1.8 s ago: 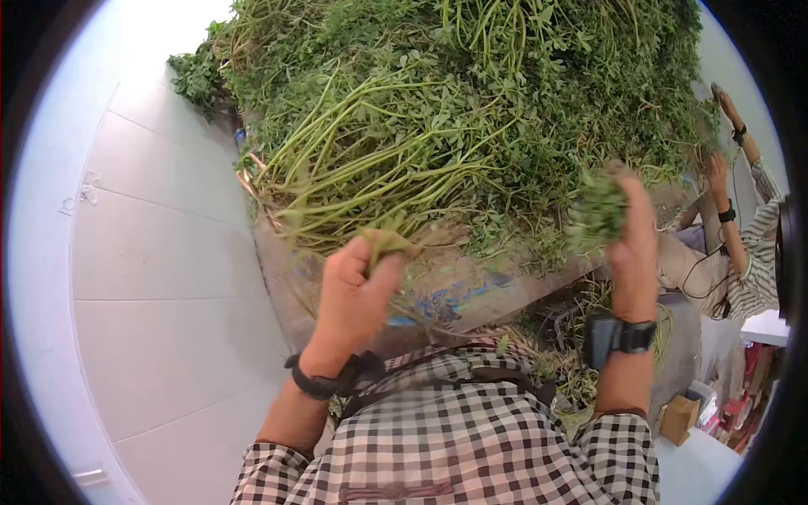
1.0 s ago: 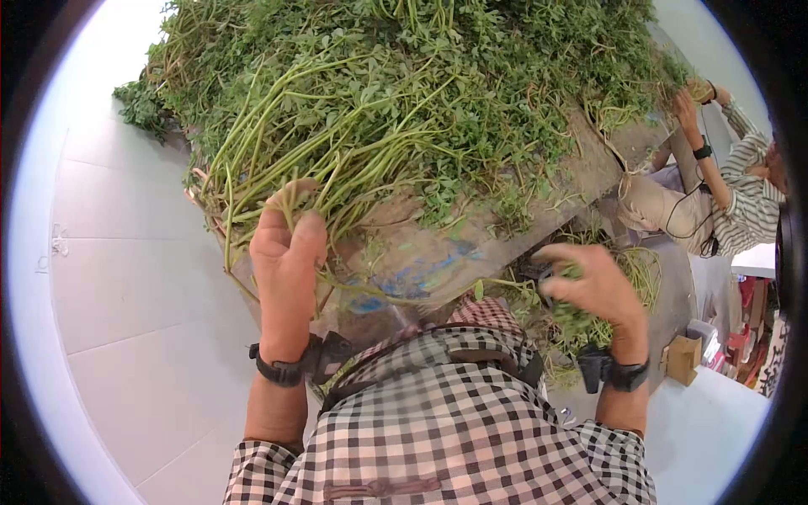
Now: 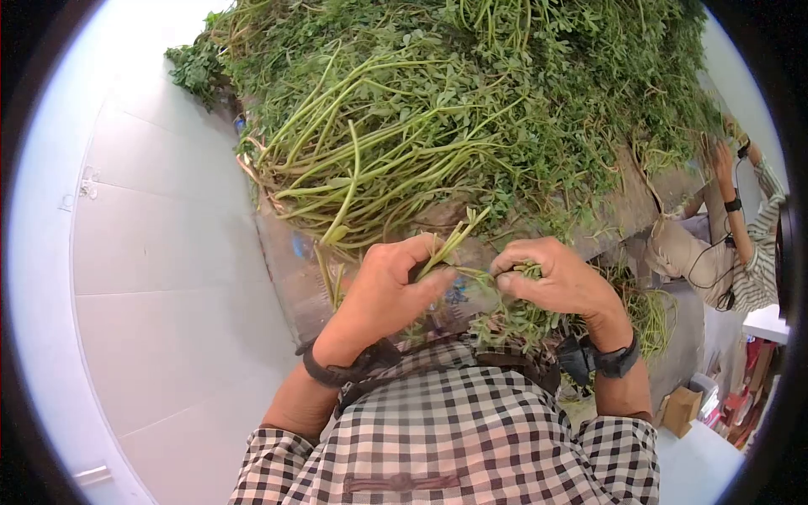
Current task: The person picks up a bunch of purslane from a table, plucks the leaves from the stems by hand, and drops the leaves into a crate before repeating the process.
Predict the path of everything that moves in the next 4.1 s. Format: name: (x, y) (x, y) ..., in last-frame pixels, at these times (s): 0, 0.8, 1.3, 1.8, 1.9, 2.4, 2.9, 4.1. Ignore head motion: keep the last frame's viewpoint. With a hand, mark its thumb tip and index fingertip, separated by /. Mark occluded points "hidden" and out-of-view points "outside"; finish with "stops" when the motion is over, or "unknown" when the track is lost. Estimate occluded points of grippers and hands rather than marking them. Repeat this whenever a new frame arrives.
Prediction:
stripped purslane stem: (442, 256) (355, 231) (463, 315) (662, 315) (714, 313) (625, 354) (631, 320) hidden
handful of plucked purslane leaves: (520, 318) (507, 325) (527, 352) (708, 374) (716, 378) (621, 391) (612, 360) hidden
left hand: (448, 277)/(447, 261) (360, 237)/(362, 223) (291, 266)/(283, 187) (374, 247)/(382, 196) (414, 252)/(425, 220) (461, 254)/(466, 235) (460, 258)/(457, 245) (284, 301)/(290, 293)
right hand: (506, 284)/(499, 274) (483, 288)/(475, 269) (514, 307)/(503, 300) (751, 340)/(745, 330) (751, 361)/(749, 346) (644, 388)/(639, 382) (636, 339)/(634, 334) (567, 280)/(572, 276)

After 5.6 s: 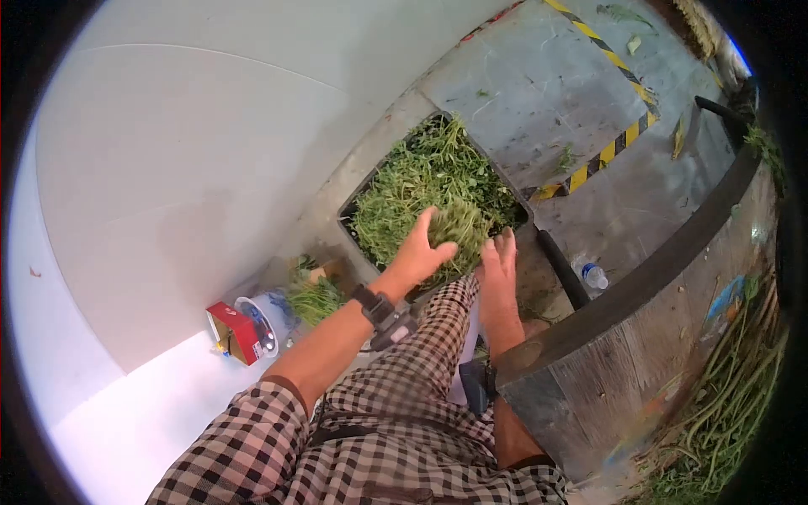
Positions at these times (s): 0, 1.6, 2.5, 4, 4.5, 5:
left hand: (450, 243)/(435, 212) (428, 357)/(430, 339) (449, 422)/(451, 412) (451, 397)/(455, 385) (473, 430)/(478, 419) outside/(535, 501)

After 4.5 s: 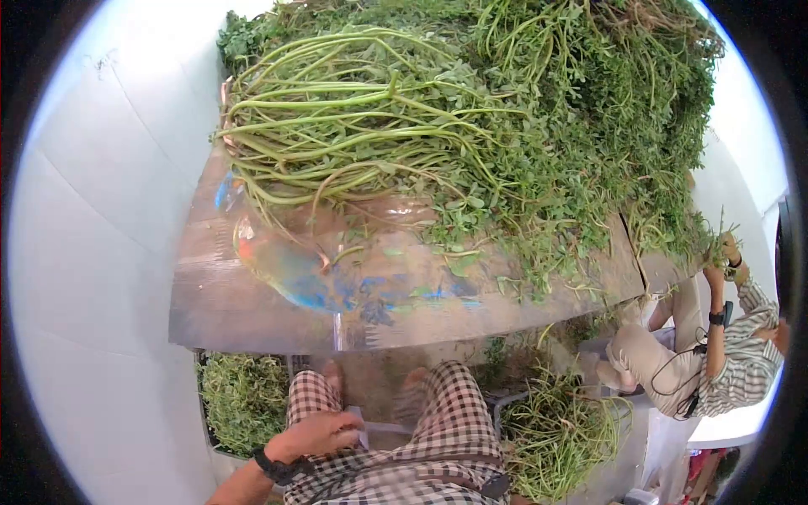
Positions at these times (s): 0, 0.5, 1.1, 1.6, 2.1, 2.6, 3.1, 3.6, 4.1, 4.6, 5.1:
branching purslane plant with thick pink root: (366, 133) (366, 133) (366, 133) (366, 133) (291, 128) (309, 112) (321, 110) (379, 76) (384, 131) (549, 107) (567, 168)
bunch of long-stemmed purslane: (353, 120) (353, 120) (353, 120) (353, 120) (346, 133) (361, 116) (375, 107) (347, 126) (343, 143) (356, 169) (357, 169)
left hand: (357, 437)/(362, 430) (264, 350)/(272, 340) (250, 302)/(255, 295) (250, 304)/(253, 294) (232, 262)/(219, 206) (284, 275)/(273, 214) (294, 275)/(289, 230) (272, 268)/(263, 219) (257, 209)/(247, 189) (253, 205)/(253, 206) (273, 225)/(253, 186)

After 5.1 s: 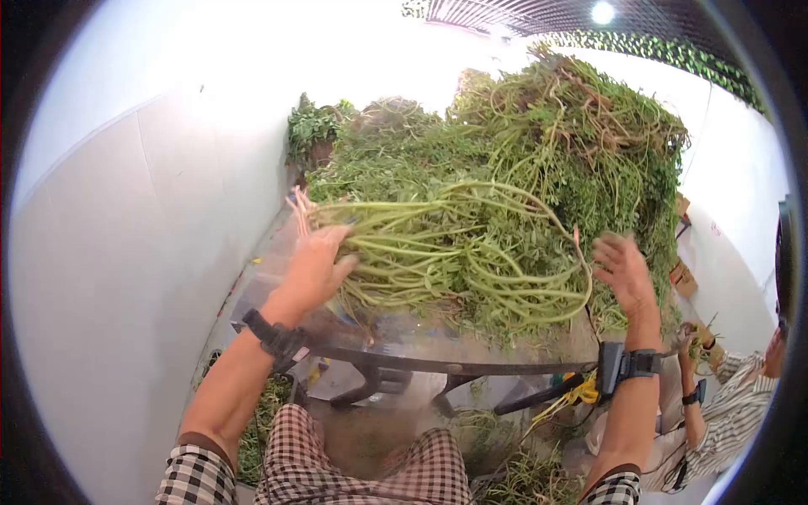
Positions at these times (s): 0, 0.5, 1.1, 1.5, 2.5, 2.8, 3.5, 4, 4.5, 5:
branching purslane plant with thick pink root: (524, 259) (542, 254) (586, 241) (582, 251) (604, 292) (619, 287) (660, 258) (667, 285) (666, 294) (705, 281)
bunch of long-stemmed purslane: (398, 250) (405, 244) (419, 228) (419, 223) (423, 234) (434, 229) stops
left hand: (354, 258)/(348, 236) (401, 282)/(412, 252) (385, 212)/(390, 198) (405, 223)/(402, 209) (398, 211)/(398, 191) (415, 312)/(444, 285) (395, 266)/(415, 250) (529, 374)/(543, 357) (508, 286)/(506, 276) (488, 279)/(493, 277)
right hand: (617, 235)/(605, 234) (616, 223)/(599, 224) (709, 233)/(705, 235) (689, 233)/(684, 236) (718, 301)/(715, 304) (714, 274)/(708, 272) (776, 266)/(770, 258) unknown

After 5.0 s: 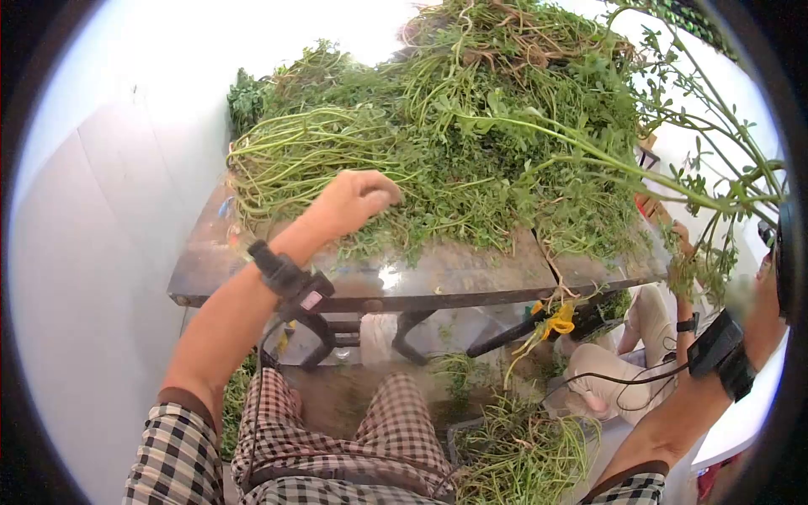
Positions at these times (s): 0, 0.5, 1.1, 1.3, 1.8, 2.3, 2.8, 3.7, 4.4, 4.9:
branching purslane plant with thick pink root: (656, 170) (535, 371) (232, 324) (220, 349) (217, 337) (248, 355) (282, 366) (302, 416) (308, 346) (270, 361)
left hand: (383, 199)/(393, 197) (237, 183)/(269, 159) (230, 312)/(214, 250) (211, 330)/(204, 309) (173, 324)/(184, 320) (221, 370)/(230, 374) (247, 349)/(256, 351) (285, 393)/(300, 393) (310, 375)/(293, 329) (260, 362)/(270, 343)

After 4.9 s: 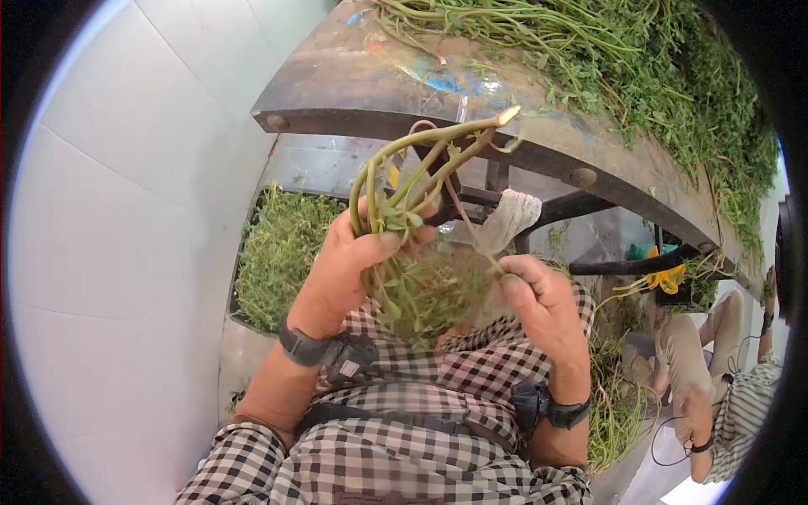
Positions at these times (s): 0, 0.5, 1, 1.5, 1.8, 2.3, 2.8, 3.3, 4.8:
branching purslane plant with thick pink root: (410, 240) (398, 243) (427, 259) (400, 238) (396, 243) (383, 237) (390, 257) (418, 263) (398, 262)
left hand: (401, 243)/(420, 208) (391, 250)/(405, 206) (431, 283)/(435, 228) (374, 249)/(405, 202) (380, 249)/(391, 199) (370, 236)/(383, 190) (372, 287)/(389, 216) (427, 302)/(432, 226) (391, 281)/(408, 222)
right hand: (504, 285)/(496, 274) (470, 289)/(463, 273) (500, 246)/(489, 243) (472, 266)/(471, 253) (472, 296)/(467, 272) (467, 296)/(458, 281) (488, 262)/(482, 254) (504, 241)/(489, 232) (436, 300)/(431, 280)

